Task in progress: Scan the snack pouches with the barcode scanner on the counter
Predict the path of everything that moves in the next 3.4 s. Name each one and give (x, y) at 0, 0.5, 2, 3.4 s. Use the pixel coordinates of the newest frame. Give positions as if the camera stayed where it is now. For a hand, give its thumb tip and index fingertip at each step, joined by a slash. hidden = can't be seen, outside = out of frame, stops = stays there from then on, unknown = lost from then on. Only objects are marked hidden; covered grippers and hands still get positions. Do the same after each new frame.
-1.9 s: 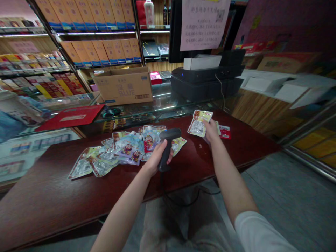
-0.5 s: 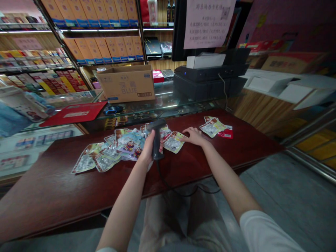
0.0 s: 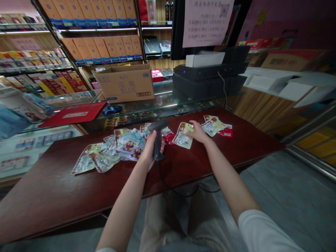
black barcode scanner: (158, 137) (167, 141) (156, 136) (160, 138)
yellow-green snack pouch: (184, 135) (192, 125) (205, 125) (210, 123)
red snack packet: (168, 136) (168, 136) (168, 136) (191, 124)
left hand: (157, 129)/(161, 140) (167, 135)/(172, 145) (154, 127)/(160, 140) (160, 131)/(166, 138)
right hand: (185, 134)/(188, 122) (195, 120)/(198, 118) (204, 126)/(209, 120) (191, 120)/(192, 120)

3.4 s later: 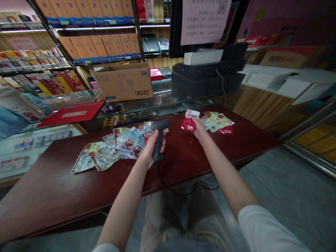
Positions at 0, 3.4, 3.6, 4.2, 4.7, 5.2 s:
black barcode scanner: (159, 136) hidden (170, 137) (172, 139) (155, 129) (149, 126)
blue-purple spouted pouch: hidden (210, 122) (209, 124) (204, 124) (205, 117) (205, 125)
right hand: (190, 118)/(192, 117) (212, 115)/(200, 113) (209, 113)/(197, 112) (203, 116)/(192, 113) (207, 107)/(210, 110) (190, 119)/(191, 114)

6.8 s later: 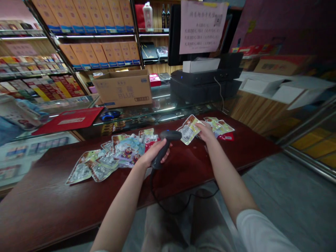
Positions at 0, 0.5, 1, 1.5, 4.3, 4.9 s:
black barcode scanner: (165, 145) (168, 147) (165, 144) (155, 138) (162, 143) (131, 134)
yellow-green snack pouch: (189, 130) (189, 131) (190, 129) (195, 131) hidden (196, 130)
red snack packet: (150, 146) (150, 146) (150, 146) hidden (200, 129) (208, 131)
left hand: (167, 138)/(172, 145) (172, 141)/(174, 149) (167, 138)/(172, 144) (154, 131)/(161, 137) (165, 137)/(169, 143) (137, 130)/(136, 136)
right hand: (193, 123)/(196, 122) (190, 123)/(192, 123) (196, 122)/(197, 121) (195, 129)/(196, 126) (207, 127)/(208, 121) (199, 131)/(199, 127)

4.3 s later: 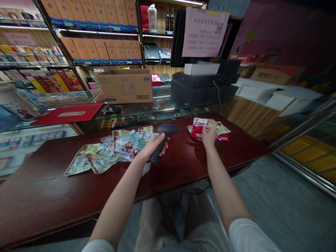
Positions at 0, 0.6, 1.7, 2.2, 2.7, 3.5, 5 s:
black barcode scanner: (162, 139) (133, 129) (136, 138) (134, 137) (148, 139) (170, 142) (142, 131)
red snack packet: (198, 128) (206, 131) (206, 133) (206, 133) (206, 133) (206, 133) hidden
yellow-green snack pouch: hidden (151, 150) (151, 150) (159, 149) (183, 127) (188, 124) (204, 126)
left hand: (166, 133)/(169, 139) (138, 125)/(137, 131) (139, 134)/(140, 137) (136, 133)/(139, 136) unknown
right hand: (205, 127)/(206, 122) (197, 131)/(197, 127) (174, 138)/(172, 132) (164, 149)/(164, 139) (188, 129)/(187, 123) (191, 127)/(192, 123) (201, 129)/(206, 126)

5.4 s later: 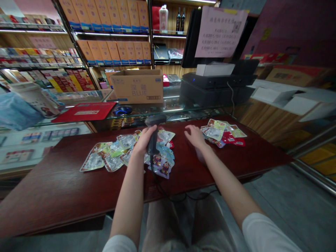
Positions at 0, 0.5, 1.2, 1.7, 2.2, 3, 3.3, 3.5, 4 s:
black barcode scanner: (153, 132) (154, 131) (170, 138) (181, 144) (162, 135) (149, 137) (148, 137) (150, 137) (164, 138)
yellow-green snack pouch: (165, 136) (168, 132) (207, 124) (205, 126) (216, 131) (211, 135) (211, 135) (211, 135) hidden
blue-purple spouted pouch: hidden hidden hidden hidden hidden (162, 155) (174, 152) (182, 150) (204, 136)
left hand: (158, 125)/(162, 129) (158, 125)/(162, 130) (176, 134)/(179, 140) (190, 141)/(189, 148) (169, 129)/(171, 134) (153, 126)/(159, 130) (152, 126)/(158, 129) (154, 126)/(159, 130) (171, 133)/(172, 138)
right hand: (186, 131)/(185, 128) (171, 137)/(174, 133) (203, 135)/(210, 126) (202, 135)/(210, 125) (213, 136)/(219, 128) (166, 152)/(170, 148) unknown

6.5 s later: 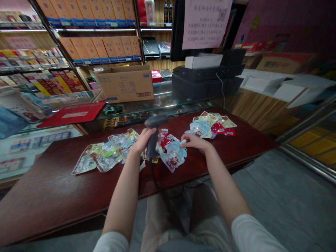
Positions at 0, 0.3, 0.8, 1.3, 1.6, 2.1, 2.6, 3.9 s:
black barcode scanner: (153, 133) (160, 136) (168, 140) (166, 138) (162, 135) (160, 135) (160, 135) (157, 133)
blue-purple spouted pouch: (199, 130) (199, 130) (199, 130) (199, 130) (199, 130) (199, 130) (199, 129) (206, 128)
blue-purple spouted pouch: (174, 155) (189, 134) (193, 131) (200, 124) (206, 124) (212, 132) (222, 135) (222, 135)
left hand: (156, 128)/(157, 134) (166, 134)/(164, 138) (176, 138)/(170, 142) (173, 134)/(170, 139) (168, 131)/(168, 137) (166, 131)/(166, 136) (165, 131)/(164, 136) (163, 129)/(162, 135)
right hand: (180, 147)/(182, 143) (192, 120)/(193, 118) (193, 117)/(193, 118) (204, 112)/(207, 110) (211, 113)/(219, 108) (210, 121)/(212, 115) (194, 137)/(196, 126) unknown

